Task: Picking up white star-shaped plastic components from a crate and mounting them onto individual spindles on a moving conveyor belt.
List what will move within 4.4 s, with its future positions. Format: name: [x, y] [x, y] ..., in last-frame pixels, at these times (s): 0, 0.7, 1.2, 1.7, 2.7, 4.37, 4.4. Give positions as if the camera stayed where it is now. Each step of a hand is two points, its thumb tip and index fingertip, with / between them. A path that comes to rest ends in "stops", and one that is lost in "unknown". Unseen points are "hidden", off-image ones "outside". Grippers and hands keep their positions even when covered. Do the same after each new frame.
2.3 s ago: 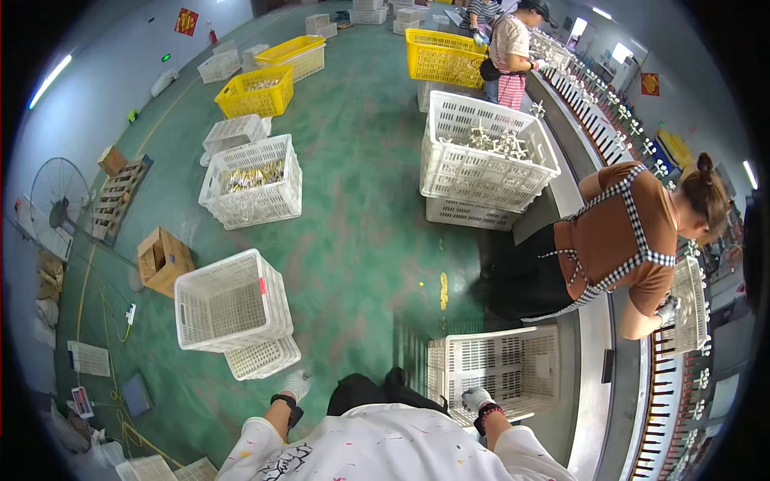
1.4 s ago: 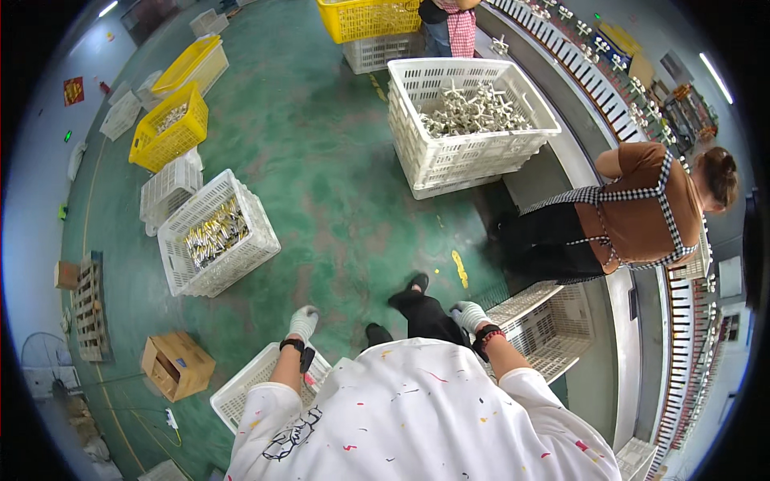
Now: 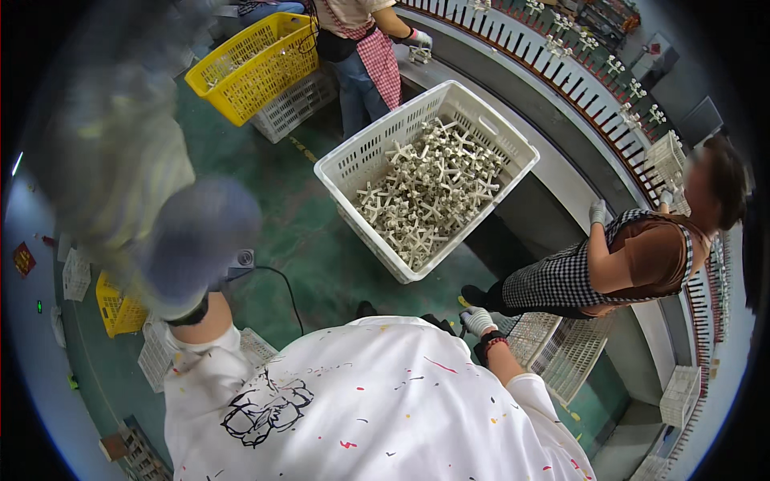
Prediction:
right hand: [464, 313]/[463, 315] [458, 320]/[460, 318] [472, 300]/[474, 304] [469, 315]/[469, 315] [501, 297]/[501, 299] [536, 107]/[532, 105] [535, 110]/[530, 110]

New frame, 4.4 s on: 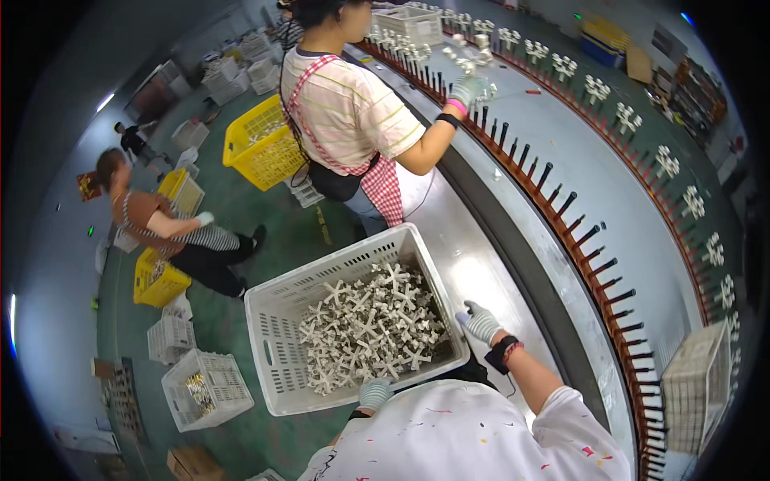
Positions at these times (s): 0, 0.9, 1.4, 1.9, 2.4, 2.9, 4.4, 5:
left hand: [389, 392]/[388, 382] [399, 388]/[399, 379] [398, 388]/[397, 383] [393, 389]/[393, 383] [390, 391]/[390, 386] [363, 397]/[364, 393] [345, 397]/[346, 395] [350, 396]/[350, 394]
right hand: [460, 314]/[470, 302] [463, 343]/[467, 330] [465, 341]/[472, 335] [458, 345]/[465, 340] [455, 344]/[462, 340] [459, 342]/[467, 337] [466, 344]/[473, 337] [472, 346]/[475, 340]

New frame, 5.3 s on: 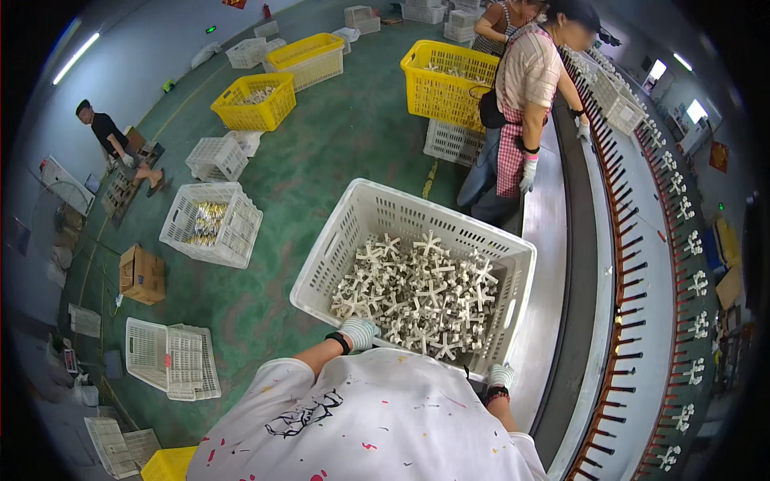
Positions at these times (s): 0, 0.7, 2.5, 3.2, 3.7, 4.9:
left hand: [373, 341]/[375, 335] [415, 309]/[421, 299] [391, 335]/[386, 332] [391, 335]/[382, 336] [393, 338]/[386, 338] [381, 352]/[377, 349]

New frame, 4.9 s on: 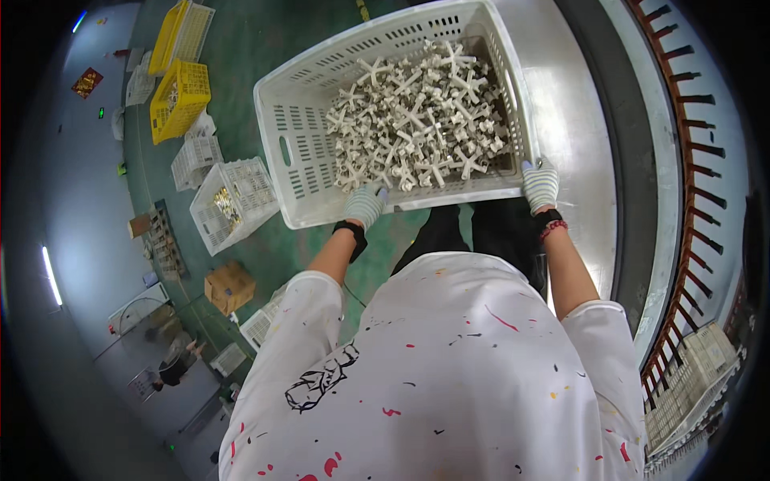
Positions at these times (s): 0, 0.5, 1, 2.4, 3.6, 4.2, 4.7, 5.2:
white star-shaped plastic component: hidden hidden hidden [604, 256] [608, 274] stops
white star-shaped plastic component: hidden hidden hidden [588, 332] [593, 351] stops
white star-shaped plastic component: hidden hidden hidden hidden [473, 128] [518, 239] [611, 358] [623, 340]
white star-shaped plastic component: hidden hidden hidden hidden hidden [399, 135] [593, 176] [602, 209]
left hand: [387, 192]/[386, 190] [394, 144]/[390, 143] [405, 149]/[403, 144] [609, 275]/[610, 267] [415, 186]/[417, 180] [410, 182]/[413, 178] [606, 212]/[612, 200] [611, 233]/[621, 220]
right hand: [524, 162]/[533, 158] [470, 163]/[468, 152] [423, 154]/[427, 155] [593, 350]/[596, 349] [462, 148]/[460, 142] [526, 265]/[534, 259] [609, 358]/[613, 358] [620, 348]/[621, 348]

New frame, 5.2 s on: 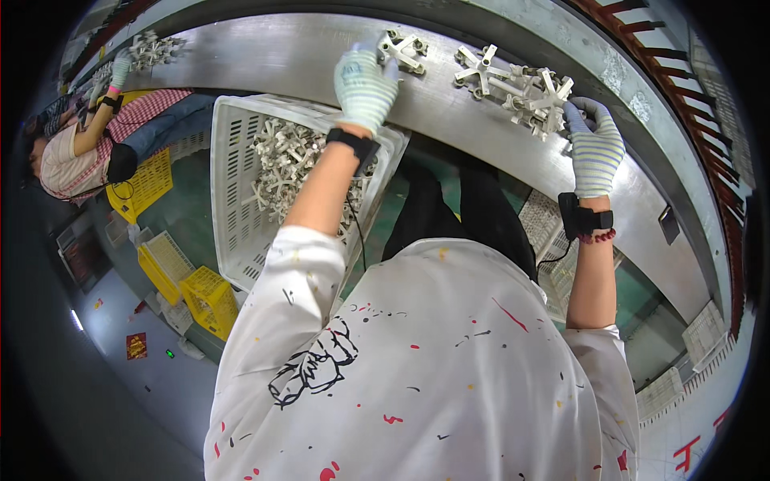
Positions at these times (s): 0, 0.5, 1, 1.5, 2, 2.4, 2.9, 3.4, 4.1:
white star-shaped plastic component: [595, 137] [593, 139] [603, 145] [612, 151] stops
white star-shaped plastic component: [545, 100] [515, 133] [515, 133] [552, 106] stops
white star-shaped plastic component: hidden [492, 129] [488, 145] [348, 75] [346, 44] stops
white star-shaped plastic component: hidden hidden hidden hidden hidden hidden [266, 152] [286, 202] [301, 197]
white star-shaped plastic component: hidden hidden hidden hidden hidden hidden hidden [317, 144] [347, 196]
left hand: [398, 62]/[392, 43] [458, 124]/[453, 122] [440, 152]/[437, 149] [325, 75]/[316, 76] [264, 116]/[262, 111] [277, 185]/[278, 179] [268, 149]/[272, 148] [309, 217]/[310, 217] [305, 197]/[304, 198]
right hand: [567, 108]/[572, 105] [568, 148]/[570, 142] [579, 141]/[585, 130] [576, 108]/[579, 106] [531, 104]/[529, 87] [293, 146]/[289, 136] [290, 155]/[288, 140] [304, 160]/[301, 152] [311, 183]/[322, 177]

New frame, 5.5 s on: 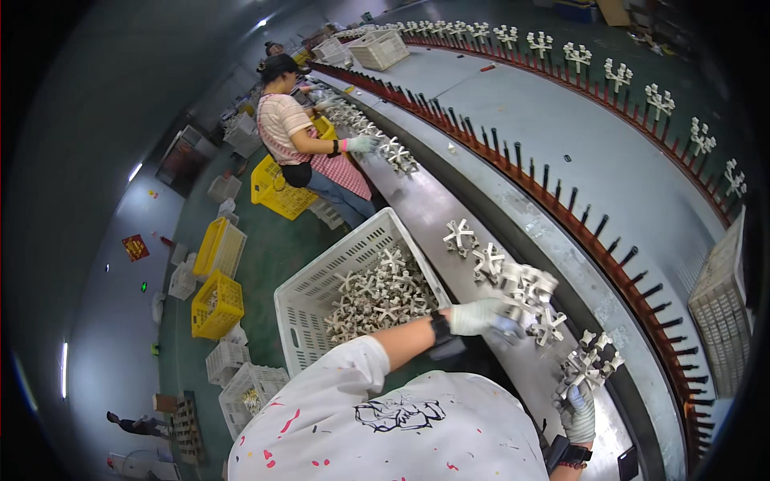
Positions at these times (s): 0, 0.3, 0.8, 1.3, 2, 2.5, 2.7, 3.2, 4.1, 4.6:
white star-shaped plastic component: [547, 326] [547, 326] [547, 326] [547, 326] [547, 326] [599, 350] [592, 356] [689, 401] [697, 316] [682, 287]
white star-shaped plastic component: [551, 331] [551, 331] [551, 331] [551, 331] [551, 331] [554, 327] [559, 315] [557, 336] [487, 312] [462, 294]
white star-shaped plastic component: [528, 290] [662, 303] [678, 264] [652, 232] [581, 172] stops
white star-shaped plastic component: [590, 364] [633, 418] [664, 443] [730, 344] [700, 316] [679, 278] stops
left hand: [514, 326]/[528, 316] [632, 329]/[645, 323] [660, 272]/[664, 268] [627, 246]/[627, 236] [557, 283]/[558, 279] [556, 315]/[555, 312] [543, 308]/[547, 311] [540, 357]/[544, 357] [491, 342]/[492, 339] [466, 321]/[469, 319]
right hand: [576, 385]/[572, 380] [593, 431]/[591, 423] [621, 441]/[624, 436] [709, 345]/[706, 351] [680, 326]/[683, 326] [586, 363]/[590, 370] [575, 364]/[585, 362] [661, 422]/[663, 417] [678, 322]/[682, 320] [527, 279]/[534, 275]

